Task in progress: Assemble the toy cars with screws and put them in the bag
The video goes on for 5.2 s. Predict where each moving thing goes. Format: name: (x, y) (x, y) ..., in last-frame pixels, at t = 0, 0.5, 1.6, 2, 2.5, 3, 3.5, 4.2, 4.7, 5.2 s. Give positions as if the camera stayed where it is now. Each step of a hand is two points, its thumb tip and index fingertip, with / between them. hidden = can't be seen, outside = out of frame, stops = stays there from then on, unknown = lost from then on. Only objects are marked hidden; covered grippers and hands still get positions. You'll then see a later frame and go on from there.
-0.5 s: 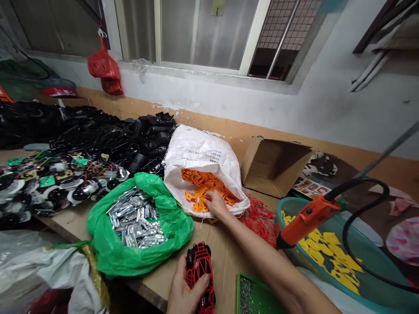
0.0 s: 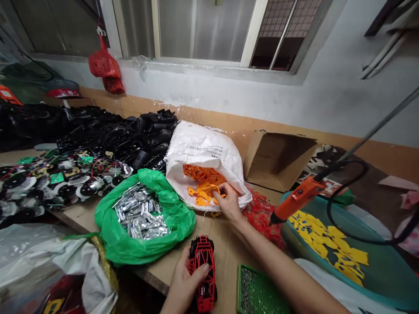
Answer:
red and black toy car: (203, 271) (213, 297) outside (217, 291) (222, 301) outside (231, 311) outside outside outside
orange plastic car hood piece: (215, 190) (219, 257) (231, 283) (229, 268) (233, 272) (224, 279) (232, 270) (235, 283) (246, 292) (247, 298)
orange electric screwdriver: (298, 199) (298, 199) (298, 199) (298, 199) (298, 199) (298, 199) (298, 199) (366, 249) (388, 284) (393, 291)
left hand: (207, 259)/(204, 246) (220, 277)/(221, 272) (220, 284)/(225, 292) (222, 298)/(223, 268) (229, 307)/(230, 276) (224, 278)/(225, 278) (235, 273)/(232, 271) (241, 286)/(232, 279) (251, 295)/(244, 293) (253, 301)/(245, 293)
right hand: (213, 190)/(214, 192) (227, 253)/(223, 255) (234, 284)/(224, 268) (230, 277)/(230, 278) (229, 278)/(230, 280) (236, 265)/(224, 258) (271, 241)/(273, 226) (299, 248)/(304, 238) (309, 275)/(313, 270) (304, 275)/(305, 268)

